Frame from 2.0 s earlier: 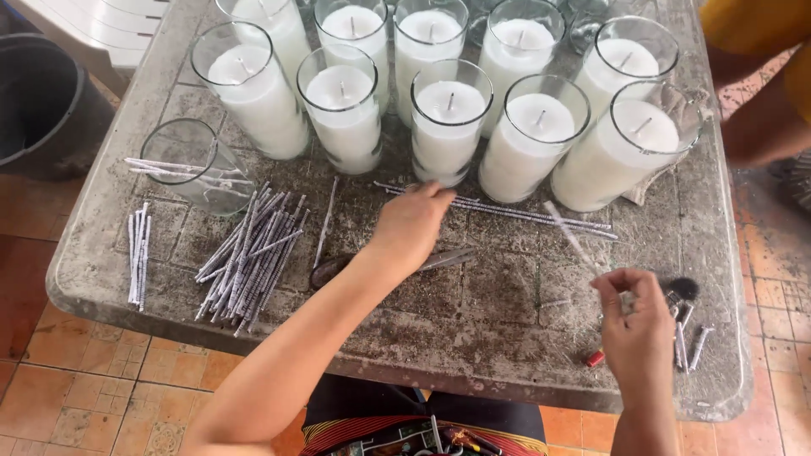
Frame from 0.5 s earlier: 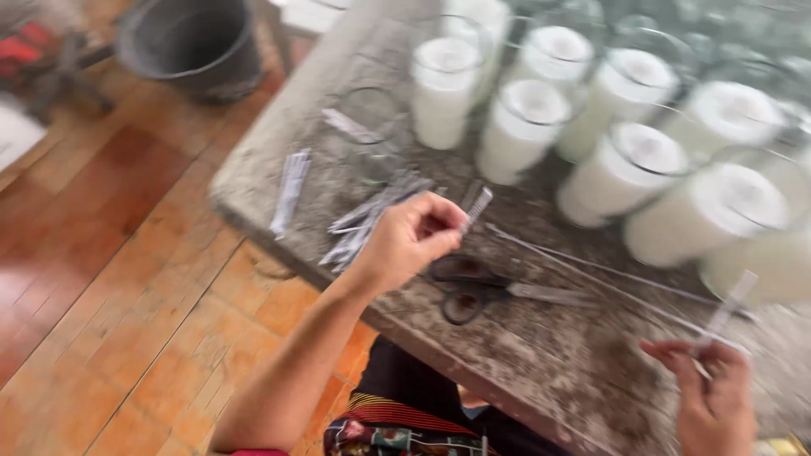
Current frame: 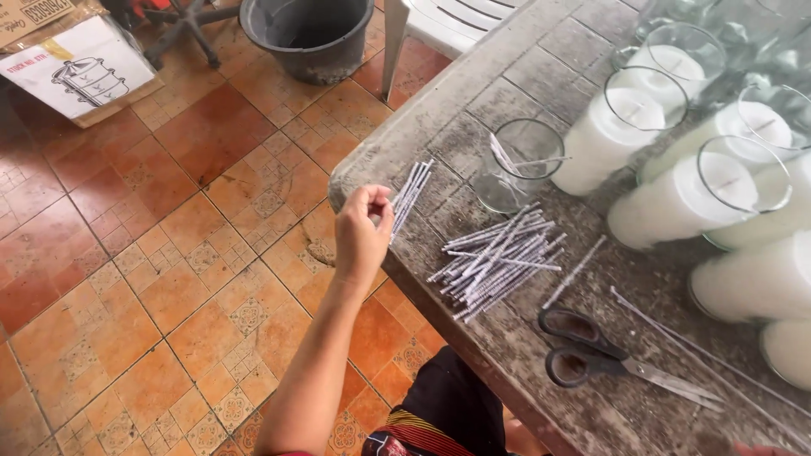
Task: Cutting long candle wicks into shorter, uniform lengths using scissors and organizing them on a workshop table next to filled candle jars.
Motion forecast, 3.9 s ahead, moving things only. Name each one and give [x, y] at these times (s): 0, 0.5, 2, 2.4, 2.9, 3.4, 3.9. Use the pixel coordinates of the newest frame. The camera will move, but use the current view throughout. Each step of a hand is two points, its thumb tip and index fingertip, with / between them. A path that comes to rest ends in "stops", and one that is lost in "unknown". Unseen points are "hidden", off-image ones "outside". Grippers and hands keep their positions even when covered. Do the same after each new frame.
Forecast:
long white wick: [716, 374] [716, 374] [764, 315] [805, 342] outside outside outside
left hand: [387, 209]/[387, 197] [455, 220]/[465, 216] outside outside outside outside outside

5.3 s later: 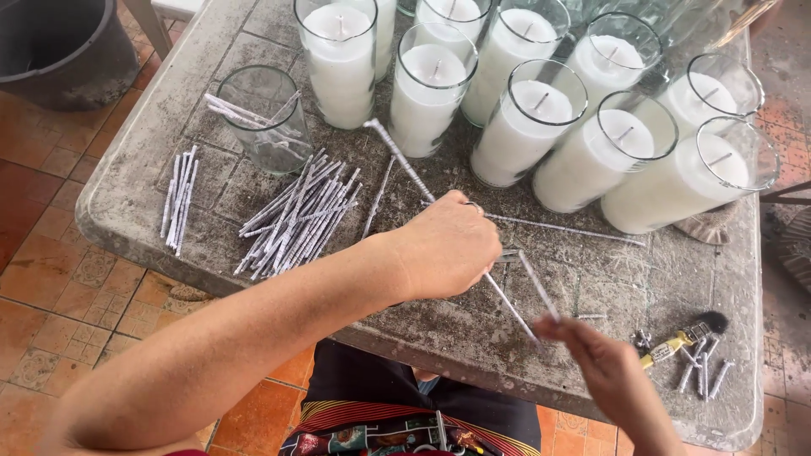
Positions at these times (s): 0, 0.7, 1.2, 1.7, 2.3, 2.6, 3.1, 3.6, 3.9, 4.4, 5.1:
black-handled scissors: [504, 256] [504, 256] [504, 256] [433, 257] [440, 296] [446, 297] [445, 302] [438, 275] stops
short straight white wick: [540, 286] [523, 255] [523, 255] [523, 255] [523, 255] [523, 255] [523, 255] [523, 255] [528, 268] [523, 245] [550, 260]
long white wick: [450, 225] [431, 250] [454, 237] [484, 216] [470, 247] [470, 251] [427, 203] [427, 203] [424, 201] [485, 236] [542, 244]
short white wick piece: hidden hidden hidden hidden hidden hidden [532, 317] [365, 201] [250, 218] stops
left hand: [485, 266]/[468, 273] [480, 281]/[485, 285] [491, 272]/[509, 266] [382, 287]/[414, 240] [402, 341]/[404, 329] [414, 339]/[424, 331] [421, 341]/[414, 314] [360, 219]/[366, 216] [372, 208]/[390, 193] [480, 223]/[488, 231] [526, 334]/[536, 282]
right hand: [557, 340]/[540, 321] [503, 291]/[497, 281] [539, 268]/[532, 258] [520, 254]/[520, 239] [497, 281]/[502, 278] [496, 289]/[500, 284] [527, 279]/[520, 258] [519, 278]/[535, 248] [536, 296]/[552, 288] [522, 295]/[515, 280] [526, 306]/[512, 281]

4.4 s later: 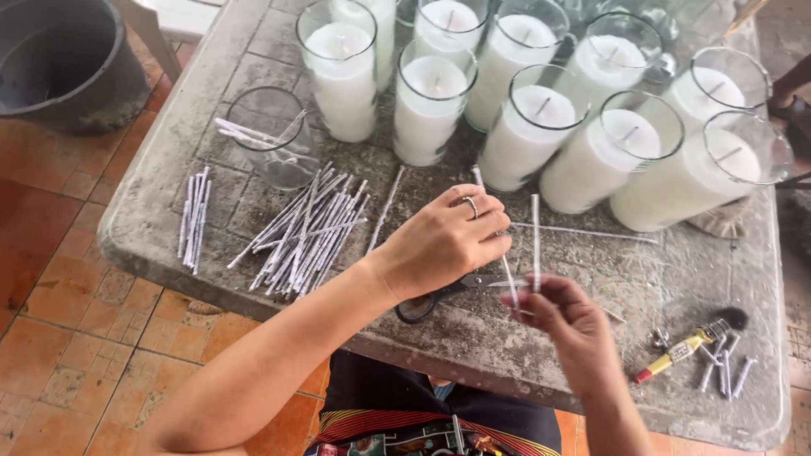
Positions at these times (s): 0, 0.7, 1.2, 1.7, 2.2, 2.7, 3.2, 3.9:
short straight white wick: [536, 250] [565, 263] [565, 267] [561, 279] [521, 341] [512, 345] [561, 286] [563, 262]
long white wick: [497, 241] [555, 245] [553, 247] [550, 257] [511, 318] [504, 327] [506, 305] [566, 292]
left hand: [492, 229]/[500, 237] [543, 338]/[551, 286] [549, 348]/[542, 316] [553, 357]/[542, 362] [488, 291]/[500, 272] [486, 291]/[474, 291] [486, 283]/[478, 283] [447, 303]/[455, 265]
right hand: [537, 298]/[529, 283] [542, 309]/[526, 284] [542, 323]/[524, 306] [544, 343]/[528, 335] [531, 387]/[505, 379] [527, 390]/[502, 387] [571, 336]/[557, 318] [540, 280]/[534, 268]

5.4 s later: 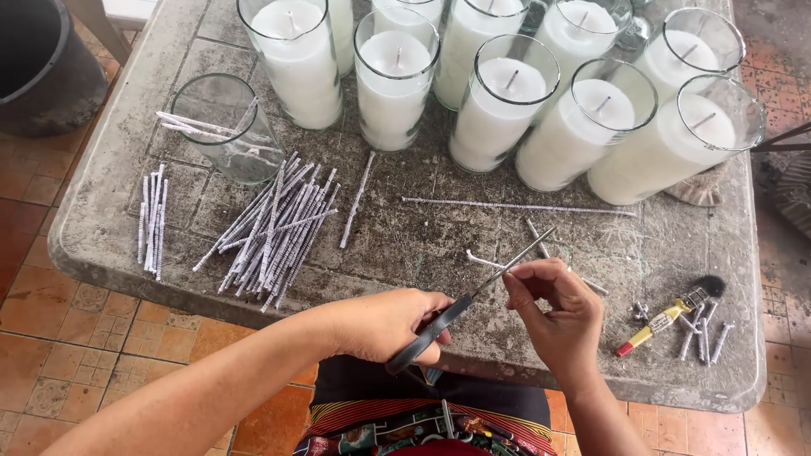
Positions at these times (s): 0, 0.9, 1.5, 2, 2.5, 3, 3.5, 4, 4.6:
black-handled scissors: [459, 307] [422, 267] stops
short straight white wick: [541, 243] [541, 243] [552, 244] [517, 249] [552, 249] [533, 258] [549, 257] [612, 256] [605, 283]
long white wick: [520, 272] [492, 262] [491, 264] [505, 252] [538, 249] [523, 257] [271, 197] hidden hidden
left hand: [433, 354]/[456, 332] [495, 269]/[497, 266] [494, 271]/[496, 250] [516, 276]/[509, 264] [533, 333]/[544, 266] [526, 357]/[520, 263] [286, 221]/[277, 203] [393, 213]/[398, 202] [457, 184]/[479, 180]
right hand: [507, 283]/[513, 278] [557, 267]/[577, 258] [560, 279]/[575, 284] [516, 289]/[509, 278] [533, 287]/[521, 282] [514, 305]/[502, 291] [539, 286]/[524, 270] [596, 279]/[581, 268] [595, 294]/[595, 270]

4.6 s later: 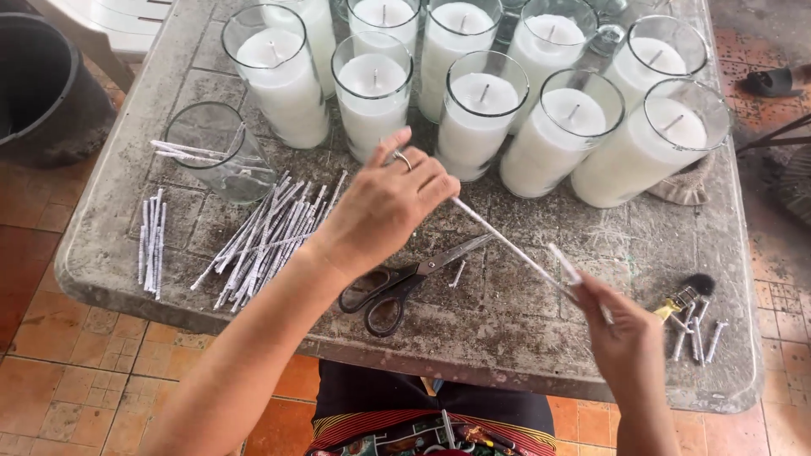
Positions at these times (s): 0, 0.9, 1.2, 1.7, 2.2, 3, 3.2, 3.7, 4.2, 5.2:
short straight white wick: [580, 284] [512, 247] [507, 244] [485, 274] [467, 313] [472, 323] [471, 318] [467, 299] [531, 245] [550, 226]
long white wick: [482, 223] [516, 168] [504, 171] [461, 182] [419, 226] [425, 242] [420, 235] [413, 216] [422, 241] [465, 255]
left hand: [434, 194]/[453, 190] [509, 309]/[493, 228] [506, 334]/[494, 258] [482, 305]/[466, 217] [432, 262]/[421, 273] [434, 273]/[428, 276] [437, 271]/[433, 265] [434, 250]/[424, 251] [463, 270]/[456, 272] [436, 234]/[436, 236]
right hand: [579, 295]/[578, 271] [506, 298]/[489, 287] [502, 295]/[485, 281] [491, 325]/[474, 315] [493, 356]/[473, 344] [495, 357]/[475, 349] [491, 352]/[472, 346] [483, 334]/[465, 329] [480, 295]/[479, 266] [566, 256]/[572, 253]

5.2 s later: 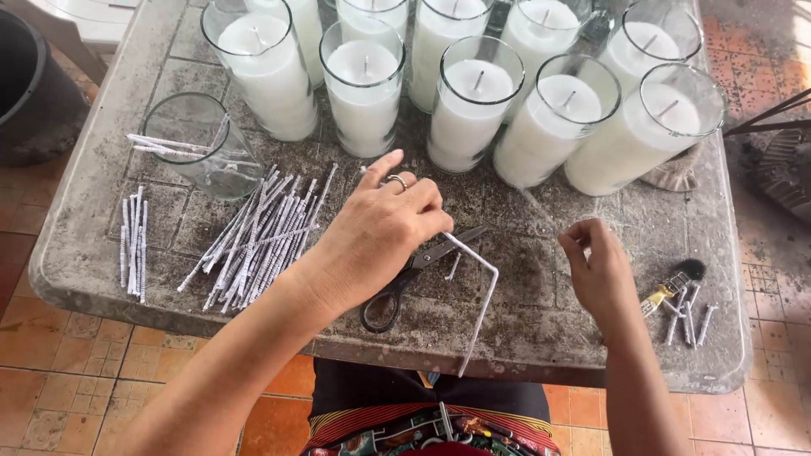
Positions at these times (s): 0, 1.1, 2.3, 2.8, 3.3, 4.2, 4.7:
black-handled scissors: [412, 269] [412, 269] [412, 269] [412, 269] [412, 269] [406, 268] [395, 362]
short straight white wick: [545, 215] [532, 246] [472, 320] [465, 326] [516, 233] stops
long white wick: [463, 247] [526, 250] [481, 313] [477, 314] [482, 296] [536, 307] [458, 274]
left hand: [433, 226]/[433, 229] [502, 302]/[505, 303] [439, 247]/[447, 267] [452, 271]/[439, 272] [442, 256]/[437, 270] [365, 305]/[385, 257] [382, 408]/[403, 396]
right hand: [561, 245]/[567, 242] [521, 275]/[499, 263] [509, 367]/[487, 356] [503, 370]/[481, 360] [530, 271]/[531, 235] [505, 241]/[490, 228] [610, 265]/[597, 246]

